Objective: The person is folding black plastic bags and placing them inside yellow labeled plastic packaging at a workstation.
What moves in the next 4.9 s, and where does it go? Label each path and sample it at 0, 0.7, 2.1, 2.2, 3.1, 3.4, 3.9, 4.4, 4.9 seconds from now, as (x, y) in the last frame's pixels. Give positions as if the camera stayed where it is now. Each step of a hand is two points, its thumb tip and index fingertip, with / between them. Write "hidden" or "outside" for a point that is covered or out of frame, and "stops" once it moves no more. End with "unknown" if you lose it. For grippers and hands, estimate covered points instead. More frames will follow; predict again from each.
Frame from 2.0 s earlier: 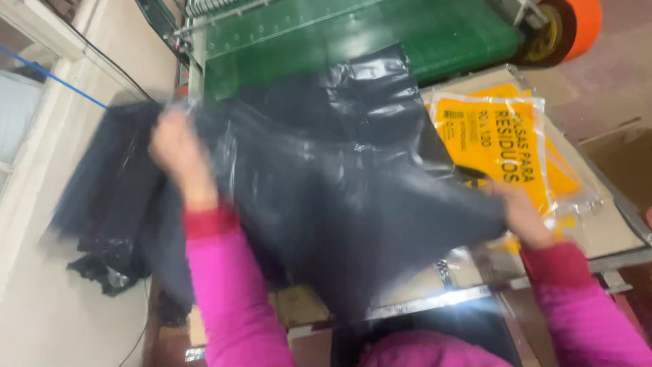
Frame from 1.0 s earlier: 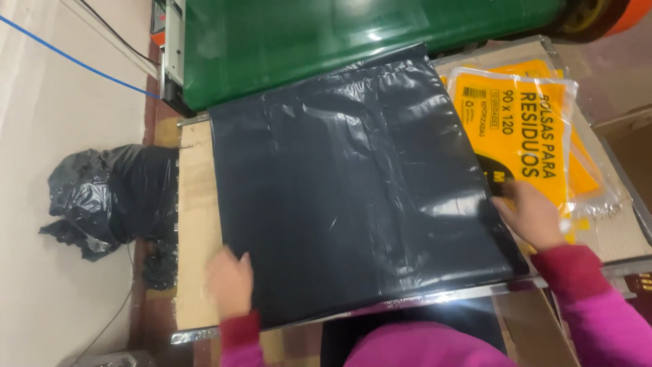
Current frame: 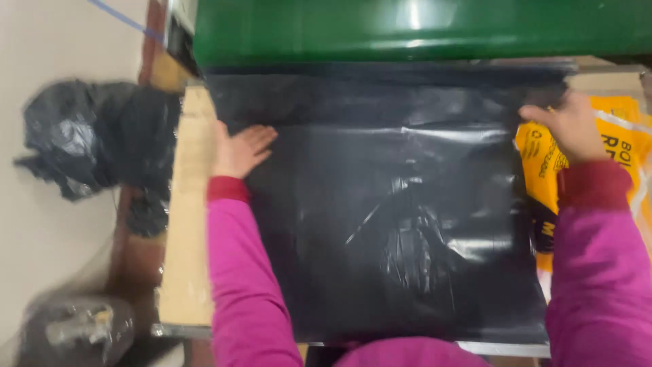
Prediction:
black plastic bag: (382, 204) (371, 223) (393, 257) (371, 270) (420, 270) (436, 265) outside (439, 309) (432, 233)
yellow labeled plastic package: (601, 153) (601, 153) (601, 153) (601, 153) (601, 153) (601, 153) (529, 210) (479, 214) (350, 181)
left hand: (217, 120)/(265, 126) (229, 146)/(230, 138) (302, 318)/(295, 308) (324, 336)/(314, 322) (352, 264)/(335, 264) (416, 216)/(404, 198) (491, 276)/(502, 267) (465, 281)/(457, 275) (331, 276)/(334, 272)
right hand: (521, 114)/(521, 102) (481, 122)/(483, 110) (345, 328)/(343, 293) (344, 336)/(339, 307) (517, 278)/(509, 251) (502, 234)/(536, 203) outside (489, 342)/(480, 326) (451, 254)/(450, 243)

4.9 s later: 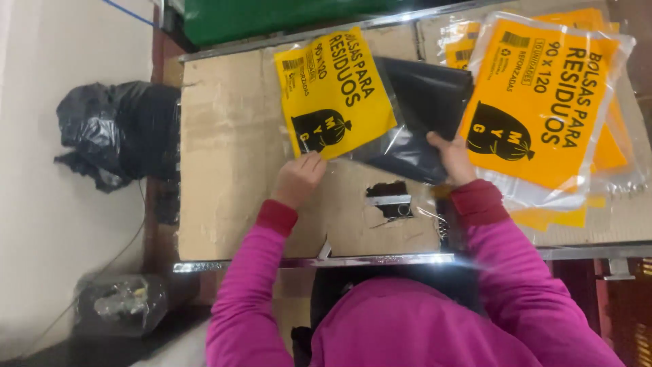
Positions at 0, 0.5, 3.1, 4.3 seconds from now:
black plastic bag: (413, 120) (454, 175) outside hidden
yellow labeled plastic package: (334, 94) (276, 100) outside hidden
left hand: (321, 169)/(322, 163) (320, 154)/(315, 156) (391, 189)/(395, 174) (355, 178)/(351, 179)
right hand: (433, 135)/(432, 128) (510, 197)/(503, 196) outside (445, 162)/(453, 143)

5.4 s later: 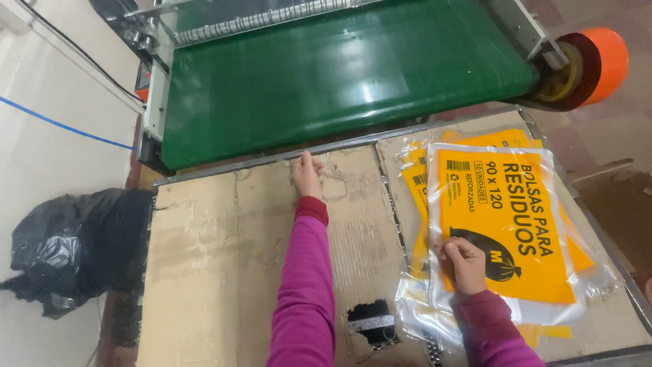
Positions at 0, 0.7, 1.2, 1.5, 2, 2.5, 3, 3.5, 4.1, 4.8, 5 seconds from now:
black plastic bag: hidden (295, 88) (300, 253) (330, 335) (322, 230) (326, 263) (330, 278) (332, 261) (325, 238) (332, 282) (338, 284)
left hand: (305, 152)/(310, 159) (264, 165)/(282, 154) outside/(170, 340) (41, 312)/(58, 284) (198, 288)/(172, 293) outside (317, 270)/(303, 238) (278, 213)/(279, 202) (233, 173)/(252, 176) (170, 245)/(183, 244) (188, 231)/(185, 214)
right hand: (447, 245)/(444, 250) (450, 238)/(446, 254) (443, 253)/(476, 224) outside/(509, 366) (471, 245)/(466, 246) (495, 315)/(501, 317) (382, 272)/(381, 237) (399, 146)/(417, 140) (393, 130)/(407, 129) (448, 203)/(448, 202) (408, 189)/(402, 172)

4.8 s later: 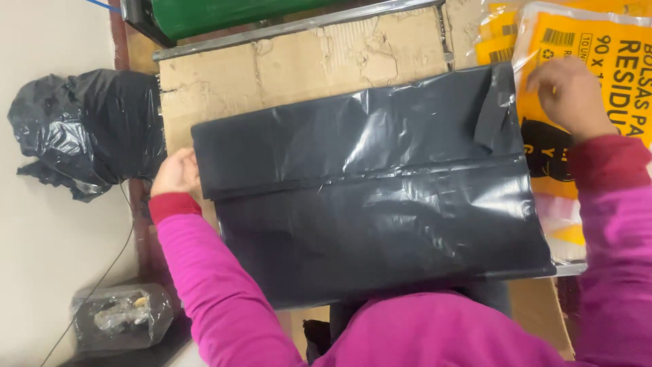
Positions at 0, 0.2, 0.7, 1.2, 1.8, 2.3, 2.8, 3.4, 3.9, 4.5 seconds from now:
black plastic bag: (367, 183) (377, 188) (371, 169) (368, 150) (386, 176) (373, 196) (374, 225) (399, 186) (441, 223) (416, 250)
yellow labeled plastic package: (591, 87) (591, 87) (591, 87) (591, 87) (591, 87) (591, 87) (591, 87) (591, 87) (591, 87) (573, 115)
left hand: (189, 142)/(201, 140) (206, 127)/(197, 107) (189, 135)/(173, 126) (148, 129)/(138, 117) (290, 259)/(275, 231) (306, 267)/(288, 225) (324, 205)/(335, 217) (332, 191)/(320, 191) (427, 191)/(422, 176) (521, 195)/(516, 184)
right hand: (526, 96)/(526, 95) (477, 77)/(474, 51) (535, 34)/(537, 19) (552, 57)/(554, 42) (468, 223)/(470, 194) (393, 228)/(402, 191) (399, 247)/(389, 246) (501, 172)/(488, 140) (475, 188)/(511, 138) (447, 254)/(441, 245)

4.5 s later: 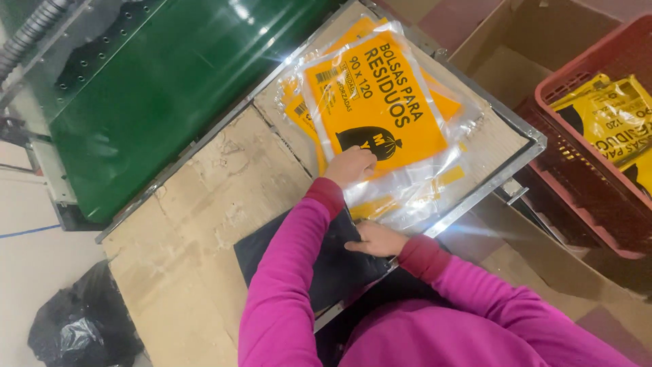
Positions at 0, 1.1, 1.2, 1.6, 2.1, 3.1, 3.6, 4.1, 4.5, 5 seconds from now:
black plastic bag: (326, 260) (349, 107) (379, 96) (404, 226) (358, 211) (344, 322) outside outside hidden hidden
yellow labeled plastic package: (375, 107) (266, 162) (263, 164) (239, 184) (224, 195) (291, 261) (322, 333) outside outside hidden
left hand: (375, 175)/(368, 170) (277, 232)/(276, 230) (279, 225)/(277, 224) (295, 212)/(286, 221) (268, 251)/(263, 249) (314, 362)/(308, 366) unknown
right hand: (348, 249)/(348, 245) (368, 139)/(371, 129) (408, 128)/(414, 112) (464, 227)/(461, 215) (400, 221)/(399, 210) (380, 281)/(383, 278) (369, 321)/(348, 284) outside outside (396, 200)/(407, 204)

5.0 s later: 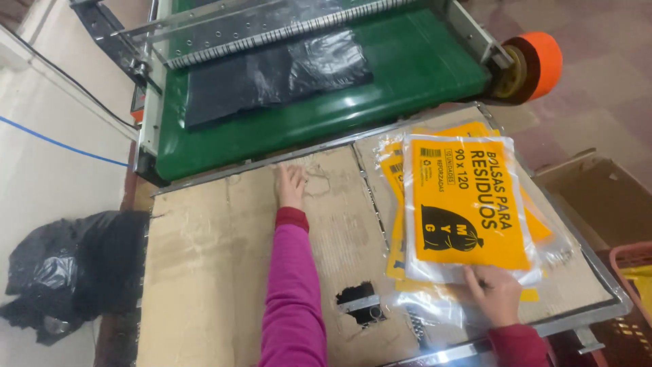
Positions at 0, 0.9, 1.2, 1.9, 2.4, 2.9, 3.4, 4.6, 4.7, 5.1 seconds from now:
black plastic bag: (277, 76) (281, 238) (271, 217) (313, 204) (328, 263) (326, 254) (342, 242) (349, 267) (350, 262) (330, 245)
left hand: (281, 166)/(292, 163) (128, 366)/(139, 329) (122, 176)/(130, 164) (184, 324)/(186, 328) (299, 279)/(280, 253) (293, 225)/(288, 209) (172, 192)/(218, 194) (211, 229)/(206, 212) (208, 224)/(205, 210) (172, 245)/(164, 239)
right hand: (469, 269)/(476, 277) (434, 264)/(441, 248) (459, 231)/(452, 229) (454, 242)/(462, 247) (365, 314)/(352, 281) (374, 138)/(395, 122) (400, 141)/(399, 130) (396, 160)/(396, 142) (388, 168)/(384, 147) (420, 158)/(420, 153)

